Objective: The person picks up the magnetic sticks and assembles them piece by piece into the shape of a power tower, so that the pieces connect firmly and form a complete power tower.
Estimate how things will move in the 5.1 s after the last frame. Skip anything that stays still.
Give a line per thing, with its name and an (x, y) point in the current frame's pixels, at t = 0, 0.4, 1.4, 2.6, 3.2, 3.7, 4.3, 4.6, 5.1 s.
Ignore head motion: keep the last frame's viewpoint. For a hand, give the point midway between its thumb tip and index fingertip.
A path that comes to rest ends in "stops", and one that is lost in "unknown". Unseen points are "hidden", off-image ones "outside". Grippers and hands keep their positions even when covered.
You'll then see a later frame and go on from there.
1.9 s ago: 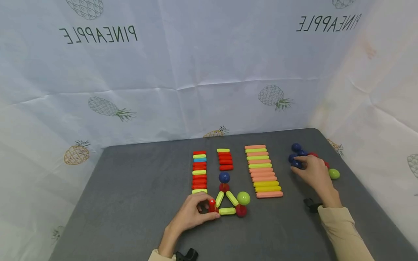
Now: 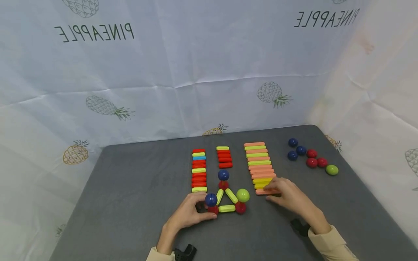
dark blue magnetic ball: (211, 199) (211, 199) (210, 199) (213, 200) (213, 199) (213, 198) (209, 192) (211, 186) (212, 182)
long peach magnetic stick: (268, 192) (267, 193) (225, 189) (228, 202) (226, 202) (228, 203) (222, 205) (220, 203) (219, 200)
long yellow magnetic stick: (264, 186) (264, 186) (264, 186) (264, 186) (264, 186) (264, 186) (259, 181) (250, 167) (240, 178)
left hand: (215, 215) (215, 215) (214, 203) (216, 203) (217, 202) (219, 213) (214, 209) (213, 204) (213, 211)
right hand: (266, 197) (265, 197) (220, 192) (221, 207) (227, 195) (259, 188) (254, 185) (250, 174) (240, 186)

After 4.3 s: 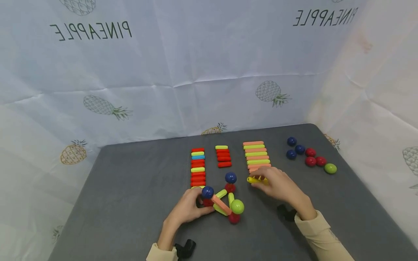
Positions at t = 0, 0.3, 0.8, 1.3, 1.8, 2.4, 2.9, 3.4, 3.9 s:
dark blue magnetic ball: (208, 192) (210, 186) (211, 182) (214, 179) (220, 178) (222, 177) (222, 177) (225, 175) (225, 174)
long peach magnetic stick: (221, 204) (219, 203) (218, 199) (219, 196) (221, 194) (222, 194) (222, 193) (223, 191) (223, 190)
long yellow magnetic stick: (258, 181) (250, 167) (239, 179) (235, 178) (238, 177) (243, 201) (237, 207) (232, 206) (231, 203)
left hand: (213, 209) (212, 203) (212, 211) (225, 223) (221, 224) (223, 223) (223, 222) (220, 220) (221, 216)
right hand: (253, 184) (249, 174) (239, 185) (235, 186) (236, 187) (238, 211) (233, 216) (232, 211) (231, 208)

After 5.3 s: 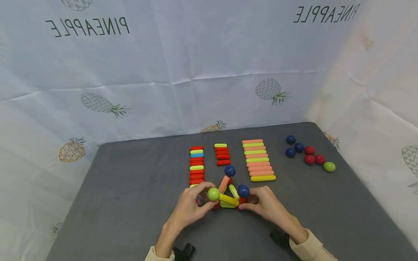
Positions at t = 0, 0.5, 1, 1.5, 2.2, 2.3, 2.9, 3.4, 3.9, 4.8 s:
triangular magnetic stick-and-ball tower: (229, 194) (226, 196) (225, 197) (226, 196) (228, 203) (228, 203) (227, 203) (227, 197) (225, 188) (226, 187)
dark blue magnetic ball: (230, 171) (227, 173) (227, 173) (226, 173) (242, 187) (243, 187) (242, 187) (242, 185) (241, 185) (243, 181)
long peach magnetic stick: (224, 185) (221, 187) (220, 187) (221, 187) (228, 193) (228, 193) (228, 193) (228, 187) (228, 180) (229, 179)
long yellow magnetic stick: (229, 199) (226, 201) (225, 202) (226, 202) (221, 206) (221, 206) (221, 205) (219, 195) (218, 180) (218, 179)
long yellow magnetic stick: (263, 178) (263, 178) (263, 178) (263, 185) (253, 215) (250, 214) (240, 208) (246, 209) (230, 199) (227, 193)
left hand: (218, 198) (214, 201) (213, 201) (217, 210) (214, 202) (210, 199) (230, 229) (225, 225) (212, 206) (214, 206)
right hand: (240, 207) (237, 212) (251, 193) (261, 187) (252, 215) (251, 216) (244, 211) (246, 214) (231, 206) (226, 199)

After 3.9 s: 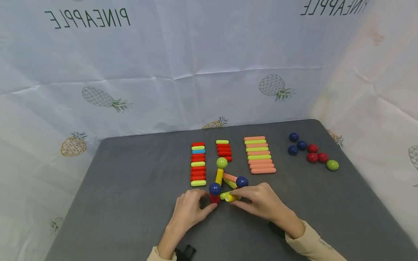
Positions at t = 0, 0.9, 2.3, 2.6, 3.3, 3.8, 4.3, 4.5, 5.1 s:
triangular magnetic stick-and-ball tower: (226, 185) (227, 184) (226, 189) (225, 194) stops
dark blue magnetic ball: (242, 183) (245, 179) (243, 187) (243, 194) stops
long peach magnetic stick: (230, 178) (231, 176) (232, 181) (231, 187) stops
long yellow magnetic stick: (219, 177) (220, 177) (219, 180) (218, 185) (217, 187) stops
long yellow magnetic stick: (232, 198) (228, 191) (227, 195) (226, 200) (226, 202) stops
short red magnetic stick: (226, 159) (226, 159) (226, 159) (226, 159) (226, 159) (226, 159) (226, 165) (230, 164) (230, 180)
left hand: (213, 203) (215, 203) (214, 207) (212, 213) (213, 215) (213, 215) (213, 216) (209, 215) (211, 177)
right hand: (232, 204) (227, 196) (240, 202) (243, 199) (225, 174) (228, 161) (226, 168) (230, 168) (230, 183)

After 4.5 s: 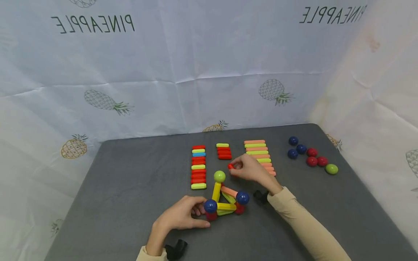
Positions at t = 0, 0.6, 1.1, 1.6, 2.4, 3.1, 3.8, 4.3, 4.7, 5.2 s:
short red magnetic stick: (231, 167) (231, 183) (228, 181) (228, 185) (231, 189) (232, 189) (228, 186) (228, 185) (231, 188) (233, 189)
short red magnetic stick: (225, 157) (225, 157) (225, 157) (225, 157) (225, 157) (228, 160) (227, 201) stops
left hand: (210, 218) (212, 180) (219, 177) (220, 178) (214, 200) (212, 210) (212, 209) (212, 208) (211, 217) (215, 214)
right hand: (231, 171) (231, 186) (229, 185) (228, 188) (225, 161) (228, 163) (226, 206) (226, 207) (229, 165) (223, 156)

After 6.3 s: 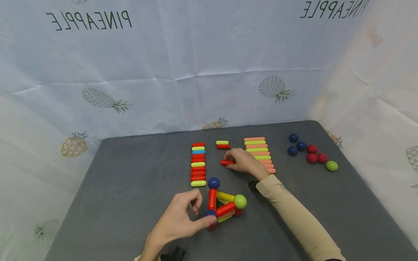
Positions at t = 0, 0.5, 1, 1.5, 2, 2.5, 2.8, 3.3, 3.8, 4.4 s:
triangular magnetic stick-and-ball tower: (223, 204) (219, 201) (220, 196) (221, 189) (221, 192) (224, 195) (224, 195) (226, 196) (230, 199) (232, 196)
dark blue magnetic ball: (211, 217) (201, 202) (203, 183) (211, 170) (212, 172) (214, 174) (216, 175) (222, 175) (228, 177) (230, 175)
short red magnetic stick: (225, 210) (217, 205) (211, 196) (212, 185) (212, 187) (216, 190) (216, 189) (219, 189) (223, 191) (225, 188)
short red magnetic stick: (212, 200) (211, 190) (218, 183) (222, 175) (221, 177) (225, 179) (226, 181) (232, 183) (235, 185) (236, 183)
short red magnetic stick: (227, 162) (229, 161) (236, 169) (231, 183) (230, 185) (229, 191) (232, 194) (234, 203) stops
left hand: (208, 213) (206, 208) (207, 186) (203, 181) (208, 186) (208, 187) (210, 186) (211, 198) (219, 211) (221, 208)
right hand: (226, 166) (228, 166) (236, 174) (232, 189) (230, 191) (230, 198) (231, 200) (233, 210) stops

